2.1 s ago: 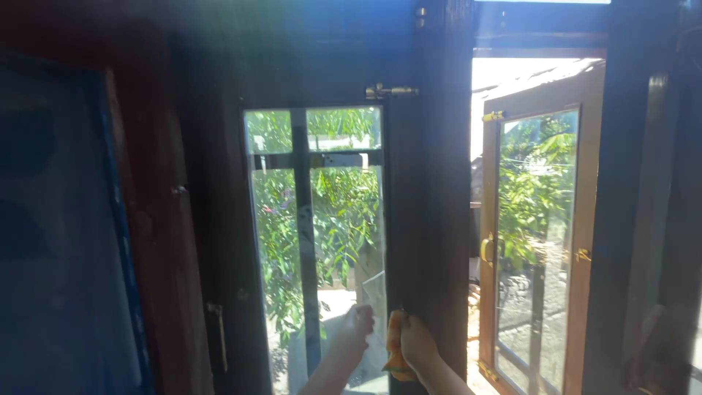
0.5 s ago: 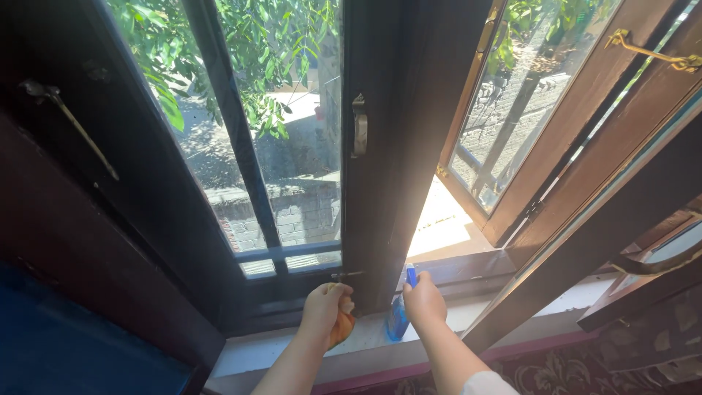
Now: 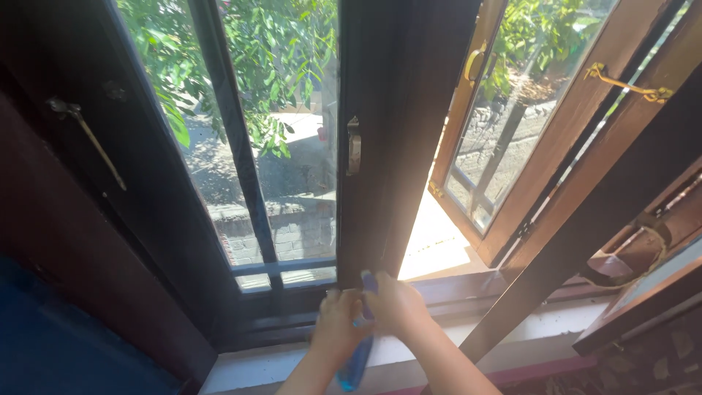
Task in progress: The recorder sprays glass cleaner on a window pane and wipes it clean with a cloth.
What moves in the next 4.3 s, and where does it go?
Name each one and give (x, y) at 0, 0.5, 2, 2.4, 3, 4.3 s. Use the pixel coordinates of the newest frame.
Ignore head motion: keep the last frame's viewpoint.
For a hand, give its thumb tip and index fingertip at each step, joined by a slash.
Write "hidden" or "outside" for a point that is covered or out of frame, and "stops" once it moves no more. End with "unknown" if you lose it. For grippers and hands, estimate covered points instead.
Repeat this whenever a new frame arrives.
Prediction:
orange patterned cloth: (360, 321) hidden hidden (230, 139) (263, 272) outside
blue glass cleaner spray bottle: (359, 346) (323, 305) hidden hidden (331, 389) outside
left hand: (374, 324)/(359, 296) (335, 289)/(329, 271) unknown
right hand: (371, 294)/(380, 286) (286, 271)/(304, 188) unknown

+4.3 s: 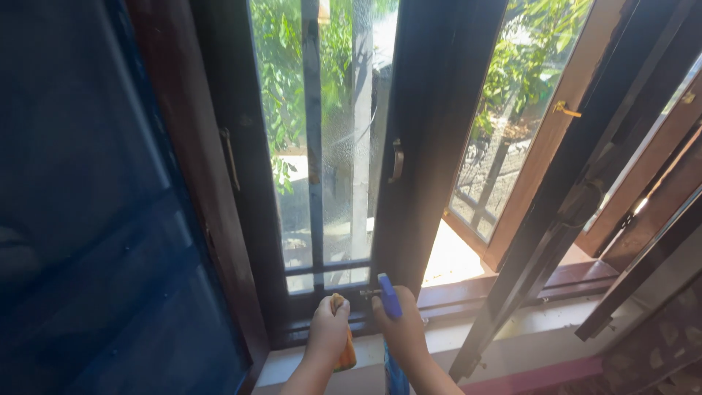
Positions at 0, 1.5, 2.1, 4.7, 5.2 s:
orange patterned cloth: (344, 342) (369, 310) (374, 283) (321, 54) (319, 13)
blue glass cleaner spray bottle: (394, 340) (420, 293) (428, 288) hidden hidden
left hand: (345, 301)/(343, 303) (362, 298)/(360, 299) (358, 276)/(355, 282) (265, 85)/(256, 70) unknown
right hand: (376, 300)/(384, 295) (421, 272)/(430, 275) (419, 289)/(419, 297) (314, 56)/(309, 22) (298, 64)/(298, 33)

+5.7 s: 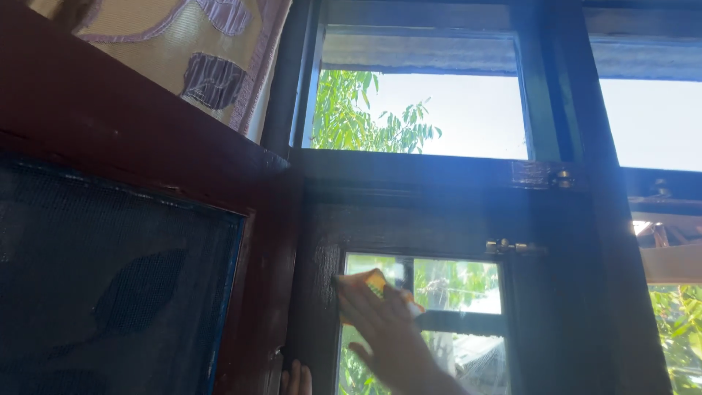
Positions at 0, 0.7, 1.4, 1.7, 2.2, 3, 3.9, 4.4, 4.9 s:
orange patterned cloth: (377, 294) (366, 327) (416, 339) outside outside (414, 290) (453, 302) (439, 383) outside
right hand: (346, 344)/(347, 299) (357, 342)/(360, 293) (407, 374)/(388, 349) (404, 352)/(399, 315) (413, 363)/(417, 318) (390, 313)/(398, 279) (419, 333)/(421, 301) outside/(412, 377) outside

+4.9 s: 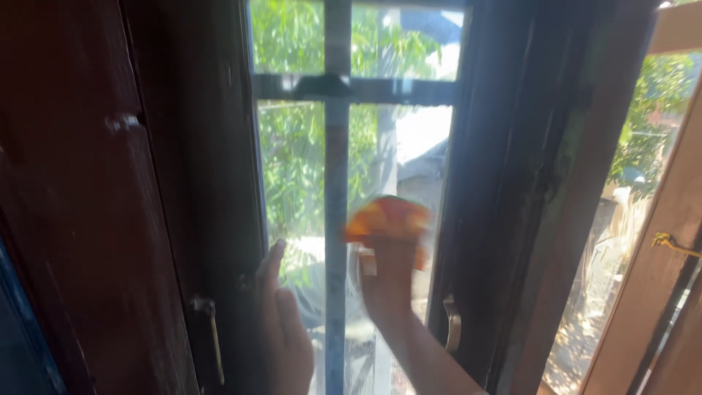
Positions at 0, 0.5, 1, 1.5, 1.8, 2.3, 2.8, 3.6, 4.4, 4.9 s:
orange patterned cloth: (387, 226) (380, 260) (366, 288) (387, 327) outside outside outside outside outside outside
left hand: (283, 288)/(281, 248) (276, 317)/(281, 275) (288, 350)/(309, 321) (272, 384)/(300, 371) outside/(296, 388) outside outside outside outside outside
right hand: (360, 263)/(370, 224) (359, 295)/(360, 268) (348, 325)/(348, 308) (374, 358)/(372, 335) outside outside outside outside outside outside

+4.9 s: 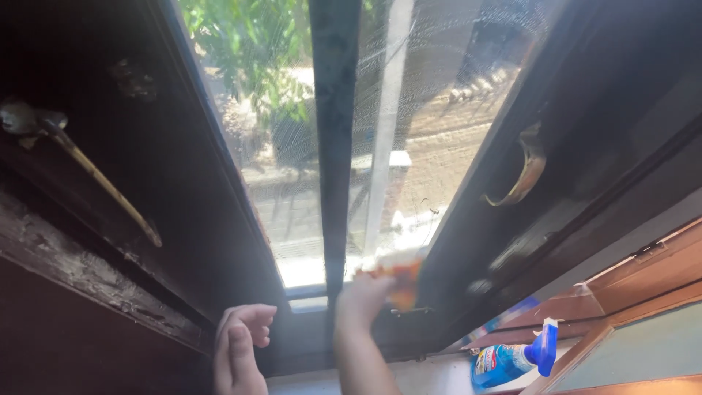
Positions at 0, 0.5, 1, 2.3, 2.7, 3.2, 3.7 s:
orange patterned cloth: (395, 281) (416, 249) (426, 226) (345, 302) (321, 293) (316, 274) (314, 322)
left hand: (234, 327)/(270, 315) (245, 324)/(282, 317) (246, 328)/(281, 319) (238, 378)/(275, 360) (246, 386)/(277, 363) (277, 386)/(302, 369) (283, 373)/(304, 360)
right hand: (372, 273)/(391, 267) (371, 260)/(406, 243) (368, 247)/(407, 223) (365, 334)/(350, 317) (348, 315)/(323, 294) (337, 311)/(321, 288) (333, 354)/(323, 338)

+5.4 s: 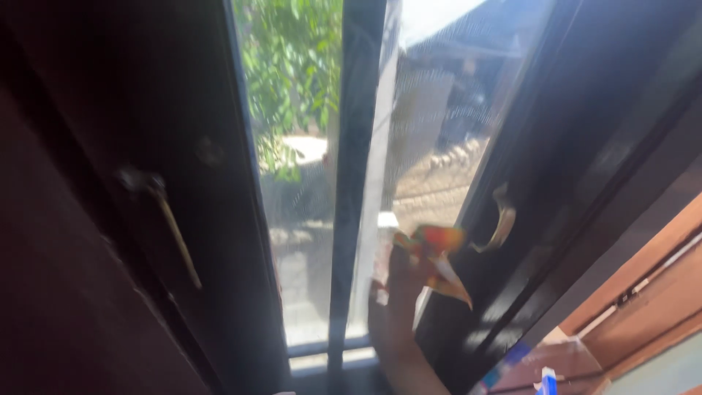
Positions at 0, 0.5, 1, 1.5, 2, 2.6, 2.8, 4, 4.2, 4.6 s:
orange patterned cloth: (435, 258) (420, 190) (418, 98) outside (292, 33) (297, 11) outside outside outside outside
right hand: (388, 282)/(409, 225) (545, 279)/(604, 192) (341, 141)/(366, 81) (318, 62)/outside (327, 52)/outside outside (531, 2)/outside (489, 38)/(493, 3) outside outside

